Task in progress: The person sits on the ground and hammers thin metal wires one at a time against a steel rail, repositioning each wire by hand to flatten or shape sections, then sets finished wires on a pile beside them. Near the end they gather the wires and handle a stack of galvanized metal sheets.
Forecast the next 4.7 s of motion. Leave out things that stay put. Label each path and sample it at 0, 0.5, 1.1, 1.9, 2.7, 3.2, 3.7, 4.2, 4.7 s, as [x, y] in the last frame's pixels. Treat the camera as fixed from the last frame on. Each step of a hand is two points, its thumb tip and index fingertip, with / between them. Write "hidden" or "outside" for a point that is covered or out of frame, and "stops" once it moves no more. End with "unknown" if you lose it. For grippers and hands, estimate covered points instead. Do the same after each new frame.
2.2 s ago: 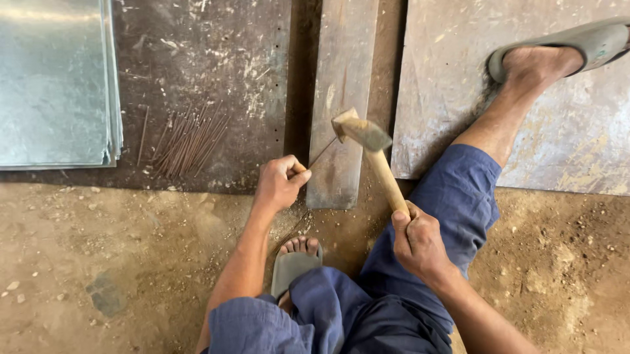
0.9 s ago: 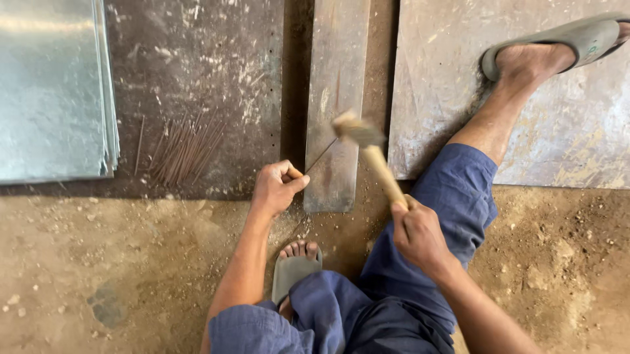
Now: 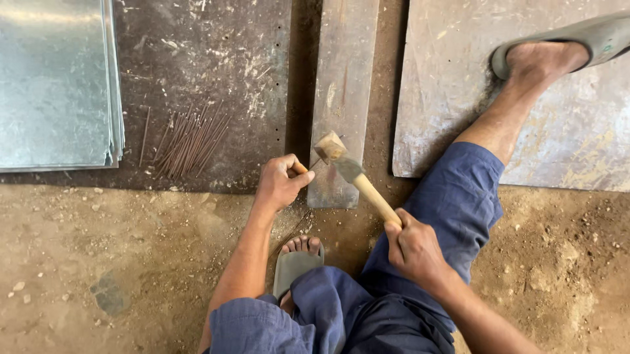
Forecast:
wooden-handled hammer: [364, 187] [376, 156] [375, 156] [359, 182] [359, 188] [360, 192] [360, 194] [364, 190] [382, 162]
thin rusty metal wire: [316, 162] [325, 154] [325, 154] [320, 160] [163, 145] hidden hidden hidden hidden
thin rusty metal wire: hidden hidden hidden hidden [276, 246] [276, 246] [276, 250] [318, 148] [325, 147]
left hand: [312, 175]/[304, 176] [312, 178]/[304, 178] [313, 180]/[304, 177] [313, 180]/[304, 175] [172, 150]/[155, 152] [221, 175]/[216, 177] [256, 273]/[250, 269] [296, 174]/[293, 171] [307, 165]/[304, 163]
right hand: [389, 216]/[393, 222] [399, 198]/[404, 219] [398, 203]/[410, 226] [387, 217]/[398, 237] [377, 226]/[389, 246] [378, 231]/[387, 249] [376, 231]/[385, 249] [383, 227]/[389, 245] [397, 209]/[397, 226]

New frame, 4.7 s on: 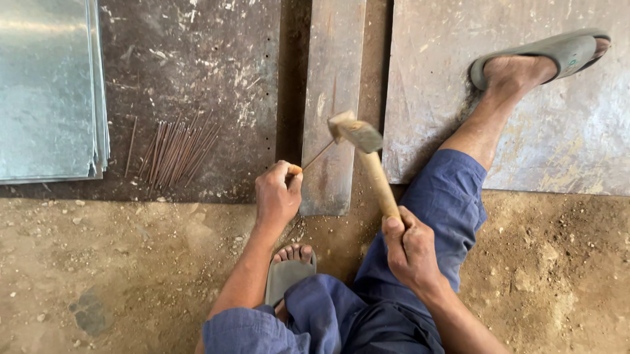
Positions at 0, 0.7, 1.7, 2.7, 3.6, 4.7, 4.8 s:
wooden-handled hammer: [373, 169] [397, 163] [363, 175] [367, 164] [366, 170] [362, 165] [370, 173]
thin rusty metal wire: [317, 155] [319, 156] [313, 165] [309, 169] [312, 165] stops
left hand: [299, 173]/[296, 171] [299, 177]/[297, 175] [295, 183]/[293, 180] [292, 184]/[290, 181] [291, 185]/[291, 181] [287, 178]/[290, 175] [287, 178]/[290, 174]
right hand: [388, 215]/[389, 231] [400, 205]/[399, 224] [386, 215]/[392, 231] [394, 207]/[395, 225] [390, 207]/[393, 227] [384, 205]/[387, 224] [388, 205]/[388, 220]

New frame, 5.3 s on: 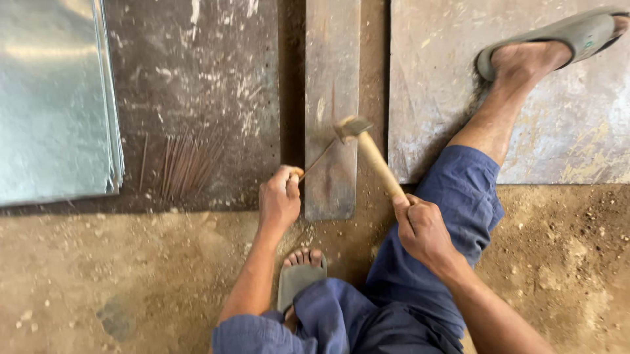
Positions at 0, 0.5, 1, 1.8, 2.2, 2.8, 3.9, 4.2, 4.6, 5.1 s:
wooden-handled hammer: [373, 157] [362, 171] [370, 221] [366, 231] [367, 229] [363, 168] [359, 176] [362, 173] [366, 173] [358, 177]
thin rusty metal wire: [318, 159] [312, 166] [295, 167] [348, 228] [313, 164] [315, 167] [313, 174] stops
left hand: [294, 175]/[298, 172] [294, 173]/[298, 169] [286, 181]/[285, 171] [334, 230]/[337, 223] [298, 187]/[295, 188] [304, 184]/[300, 184] [302, 190]/[298, 189] stops
right hand: [395, 198]/[401, 219] [385, 209]/[397, 228] [390, 236]/[388, 263] [364, 233]/[367, 239] [367, 241]/[373, 253] [380, 209]/[388, 224] [383, 212]/[394, 233] [385, 207]/[397, 227] [387, 210]/[390, 221] [383, 212]/[394, 229]

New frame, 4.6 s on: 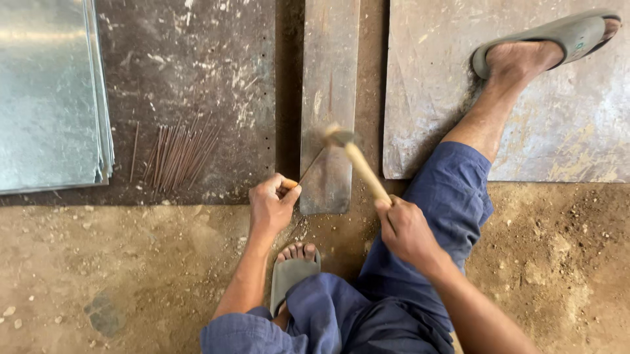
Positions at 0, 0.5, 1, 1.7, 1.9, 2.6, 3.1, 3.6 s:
wooden-handled hammer: [361, 167] [354, 170] [356, 180] [356, 167] [358, 172] [357, 163] [360, 167] [357, 173]
left hand: [297, 188]/[293, 188] [297, 188]/[293, 187] [297, 189]/[293, 189] [292, 192]/[290, 191] [291, 191]/[289, 190] [288, 187]/[287, 186] [290, 178]/[293, 178] [291, 173]/[293, 172]
right hand: [382, 203]/[385, 214] [377, 205]/[388, 223] [381, 214]/[386, 224] [376, 205]/[390, 228] [379, 206]/[389, 226] [378, 204]/[390, 223] [381, 201]/[392, 221] [375, 206]/[385, 225]

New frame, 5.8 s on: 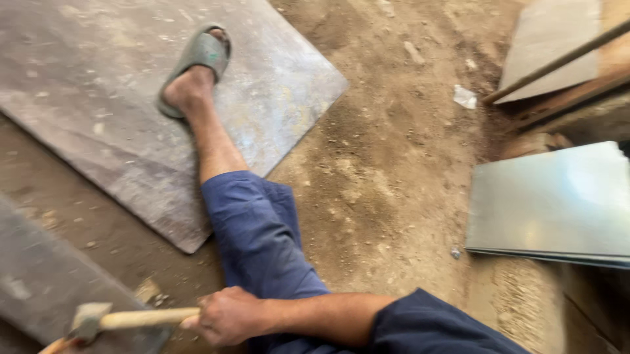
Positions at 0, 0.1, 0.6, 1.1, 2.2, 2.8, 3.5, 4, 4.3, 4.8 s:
wooden-handled hammer: [138, 319] [134, 316] [99, 325] [33, 328] [33, 341] [36, 336] [52, 319] [72, 344] [75, 346] [67, 333]
thin rusty metal wire: hidden hidden [65, 342] [64, 334] [77, 335] [77, 332] [81, 333] stops
right hand: [183, 328]/[205, 324] [185, 325]/[200, 328] [182, 300]/[212, 299] [155, 297]/[181, 301] [150, 307]/[173, 303] [153, 298]/[174, 297] [163, 295]/[201, 293] [175, 305]/[207, 303] [176, 308]/[208, 305] [166, 298]/[203, 297]

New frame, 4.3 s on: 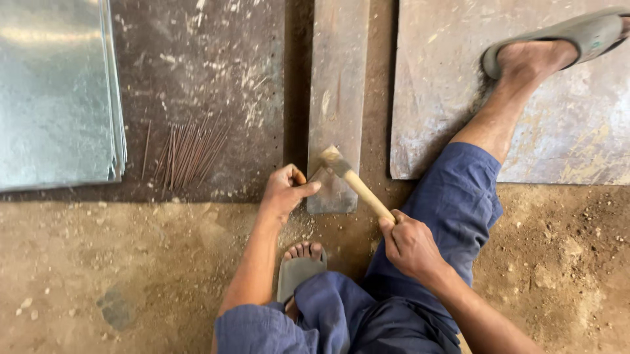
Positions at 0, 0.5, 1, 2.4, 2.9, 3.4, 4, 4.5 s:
wooden-handled hammer: [358, 186] [368, 175] [367, 176] [317, 224] [317, 224] [317, 224] [347, 218] [358, 168]
thin rusty metal wire: [316, 172] [317, 170] [317, 170] hidden [324, 180] [319, 171] [315, 162] [319, 159]
left hand: [319, 185]/[304, 182] [315, 189]/[302, 188] [306, 191]/[304, 189] [302, 184]/[302, 182] [313, 209]/[316, 186] [332, 219]/[330, 214] [300, 182]/[298, 181] [307, 179]/[305, 179]
right hand: [383, 217]/[395, 237] [386, 205]/[401, 230] [387, 208]/[396, 230] [367, 208]/[375, 196] unknown

